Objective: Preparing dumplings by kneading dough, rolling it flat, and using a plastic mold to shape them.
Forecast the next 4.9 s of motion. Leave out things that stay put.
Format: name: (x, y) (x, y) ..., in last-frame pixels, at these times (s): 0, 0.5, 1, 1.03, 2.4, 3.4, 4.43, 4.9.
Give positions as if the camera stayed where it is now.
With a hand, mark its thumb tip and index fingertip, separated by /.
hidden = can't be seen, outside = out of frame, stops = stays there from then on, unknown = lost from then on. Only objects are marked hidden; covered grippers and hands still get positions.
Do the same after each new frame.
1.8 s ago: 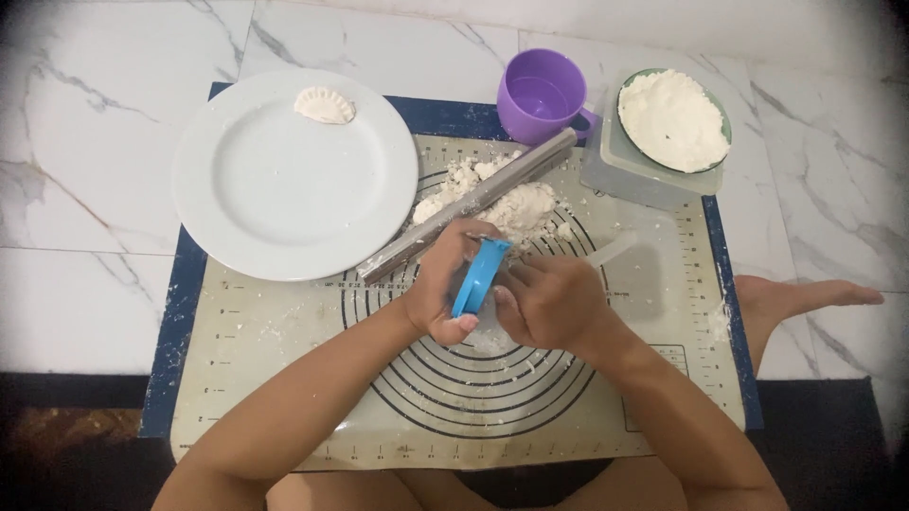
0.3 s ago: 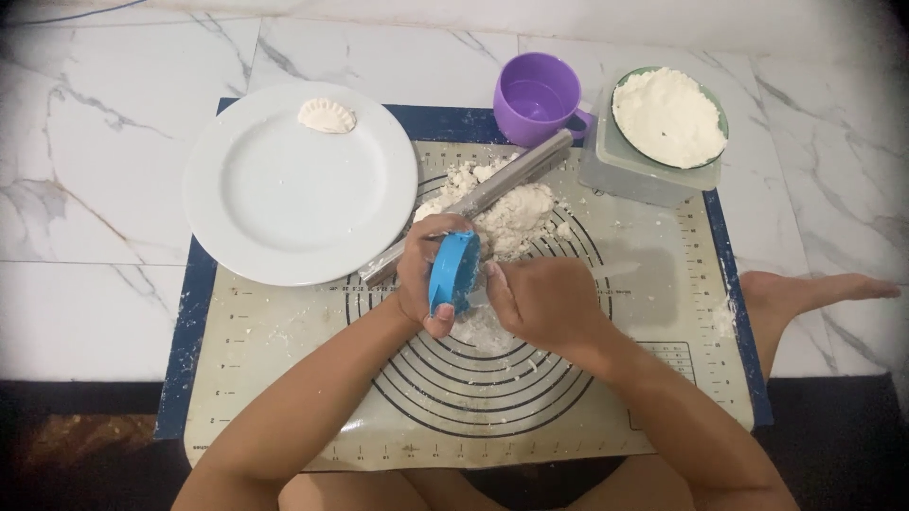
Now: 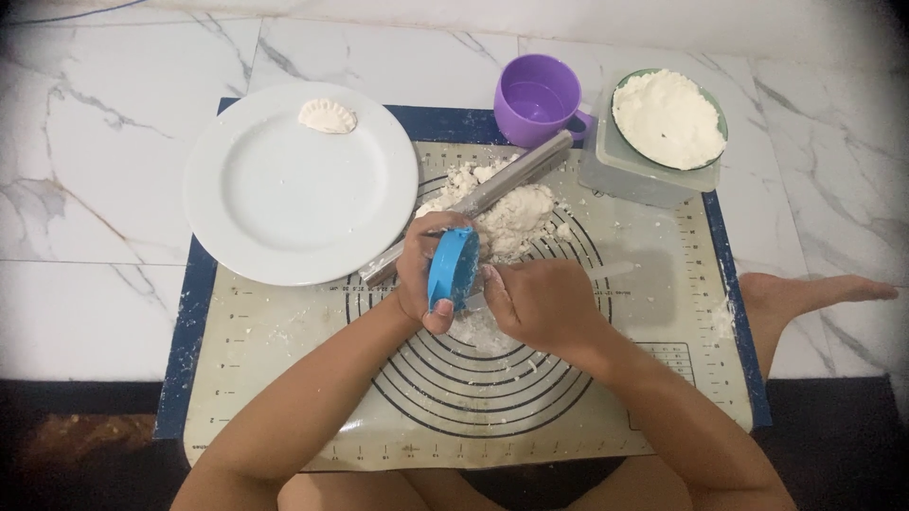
blue plastic dumpling mold: (453, 270) (454, 274) (460, 286) (460, 288) (460, 255) (480, 268) (481, 268) (469, 256)
clear plastic utensil: (604, 271) (604, 271) (605, 271) (604, 270) (501, 233) hidden hidden (480, 272)
left hand: (458, 312)/(445, 261) (456, 318)/(442, 264) (461, 332)/(458, 277) (463, 330)/(459, 276) (450, 269)/(461, 234) (471, 261)/(499, 251) (472, 262)/(497, 254) (455, 262)/(481, 235)
right hand: (490, 272)/(514, 304) (492, 270)/(515, 304) (495, 266)/(518, 300) (495, 266)/(518, 300) (503, 233)/(514, 249) (488, 280)/(508, 278) (487, 283)/(503, 274) (492, 272)/(496, 262)

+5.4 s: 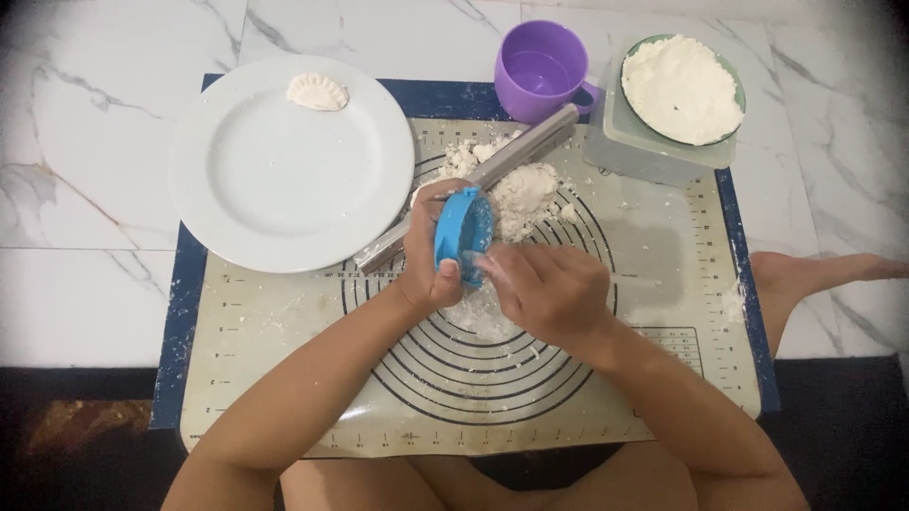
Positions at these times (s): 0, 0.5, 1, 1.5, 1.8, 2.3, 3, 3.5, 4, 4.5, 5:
left hand: (454, 268)/(461, 218) (459, 275)/(463, 222) (461, 276)/(464, 222) (460, 276)/(465, 219) (463, 271)/(469, 200) (470, 284)/(477, 212) (473, 278)/(477, 220) (467, 282)/(475, 197) (465, 287)/(471, 223) (468, 285)/(473, 213) (470, 289)/(472, 223)

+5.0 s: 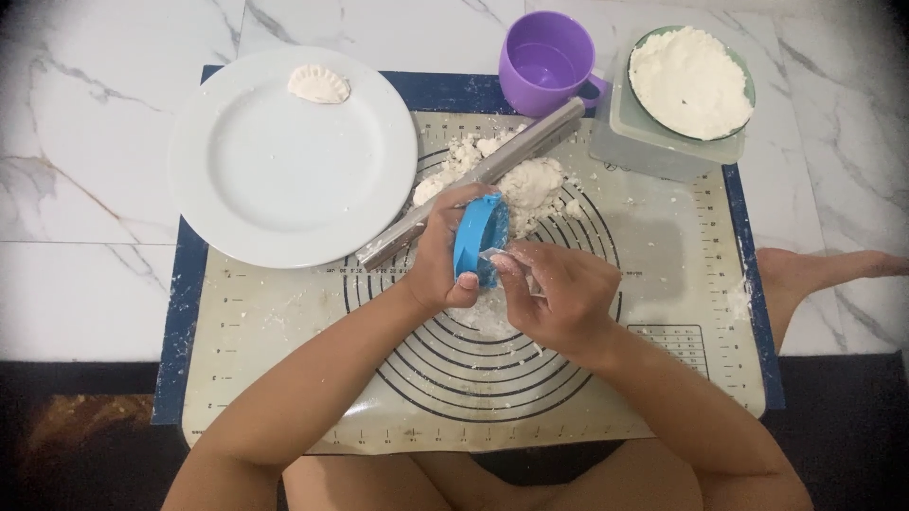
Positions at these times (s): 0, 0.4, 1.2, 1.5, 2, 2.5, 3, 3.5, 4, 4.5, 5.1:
clear plastic utensil: (491, 254) (489, 245) (489, 261) (487, 259) (496, 245) (499, 238) (499, 252) (504, 242) (502, 231) (500, 224) (503, 221)
left hand: (476, 286)/(477, 219) (470, 285)/(475, 221) (472, 288)/(475, 223) (473, 290)/(474, 222) (473, 292)/(479, 211) (480, 297)/(486, 234) (483, 303)/(484, 229) (481, 298)/(485, 225) (465, 272)/(491, 222) (451, 249)/(487, 211) (456, 254)/(493, 229)
right hand: (499, 258)/(506, 249) (500, 249)/(507, 241) (496, 263)/(503, 254) (491, 258)/(500, 251) (506, 247)/(514, 241) (505, 244)/(510, 240) (505, 258)/(511, 251) (510, 244)/(513, 242) (503, 234)/(513, 226) (509, 224)/(518, 220) (517, 223)/(504, 211)

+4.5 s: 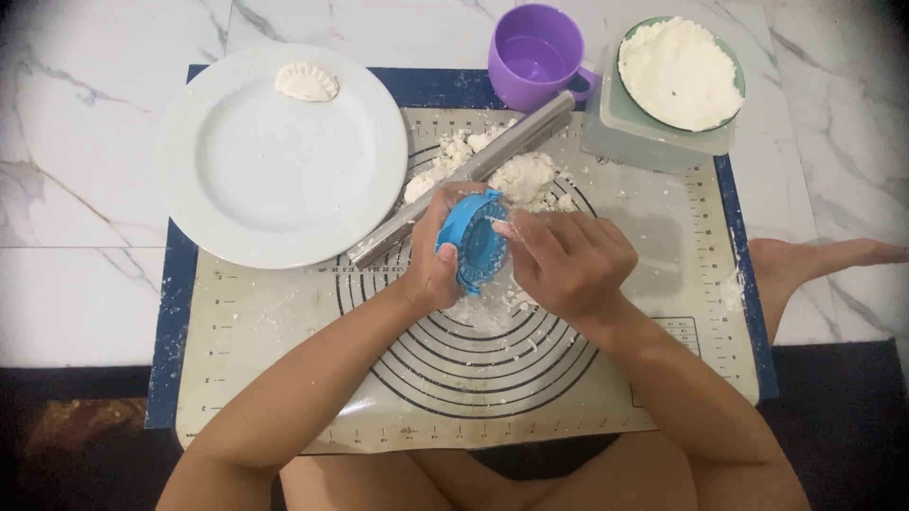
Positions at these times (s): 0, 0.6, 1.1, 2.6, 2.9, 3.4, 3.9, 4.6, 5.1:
blue plastic dumpling mold: (473, 240) (477, 247) (470, 237) (476, 236) (471, 231) (472, 235) (468, 232) (455, 229) (454, 234)
clear plastic utensil: (496, 220) (498, 217) (492, 239) (499, 209) (500, 207) (506, 206) (499, 206) (495, 211) (488, 236)
left hand: (446, 246)/(482, 208) (452, 250)/(488, 225) (446, 229)/(481, 214) (470, 251)/(483, 200) (466, 246)/(480, 187) (463, 250)/(476, 201) (454, 240)/(474, 195) (445, 251)/(453, 207) (456, 269)/(454, 209)
right hand: (504, 220)/(514, 216) (512, 219)/(500, 207) (510, 230)/(508, 230) (500, 212)/(513, 207) (499, 215)/(513, 218) (497, 210)/(518, 209) (506, 206)/(515, 198) (504, 214)/(512, 204) (491, 254)/(512, 240)

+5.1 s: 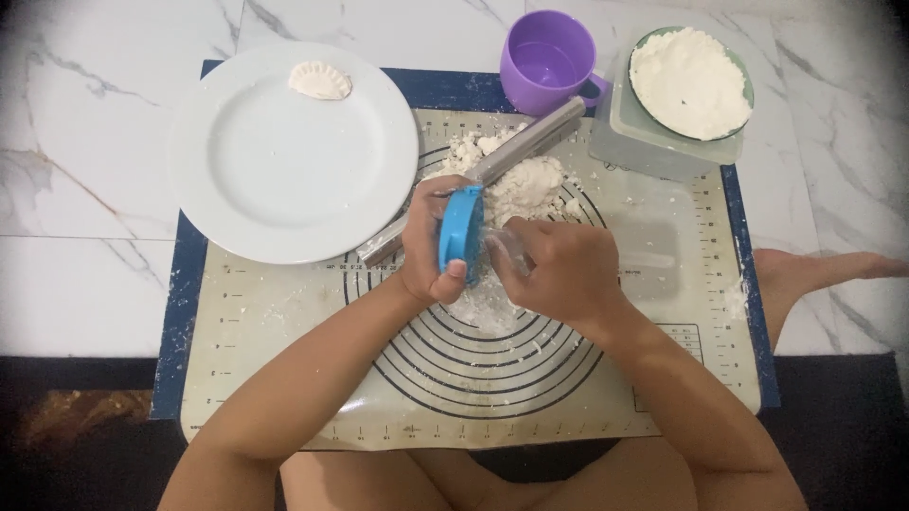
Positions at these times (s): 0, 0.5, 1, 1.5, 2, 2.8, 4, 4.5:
clear plastic utensil: (494, 236) (552, 234) (622, 231) (629, 225) (625, 226) (505, 246) hidden (513, 240)
left hand: (464, 268)/(462, 208) (479, 289)/(469, 230) (464, 294)/(465, 231) (466, 291)/(466, 234) (467, 289)/(465, 234) (460, 283)/(464, 229) (484, 230)/(480, 217) (471, 244)/(471, 215)
right hand: (497, 254)/(518, 241) (497, 245)/(508, 257) (482, 268)/(501, 259) (490, 272)/(512, 263) (497, 280)/(515, 277) (508, 236)/(518, 232) (516, 238)/(523, 248) (515, 245)/(532, 240)

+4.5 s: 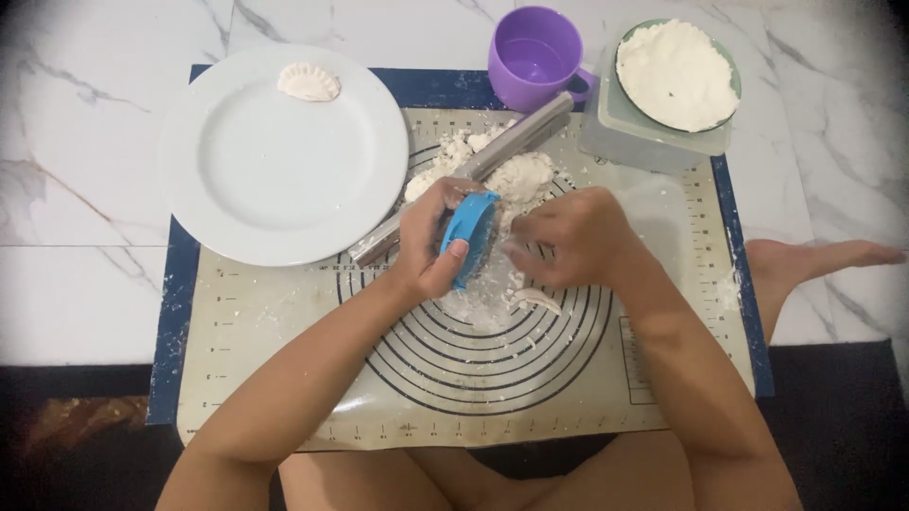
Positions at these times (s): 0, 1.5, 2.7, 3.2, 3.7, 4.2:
clear plastic utensil: (508, 238) (503, 260) (508, 215) (508, 211) (505, 209) (502, 223)
right hand: (510, 243)/(527, 238) (483, 272)/(502, 248) (503, 214)/(520, 219) (503, 214)/(518, 212) stops

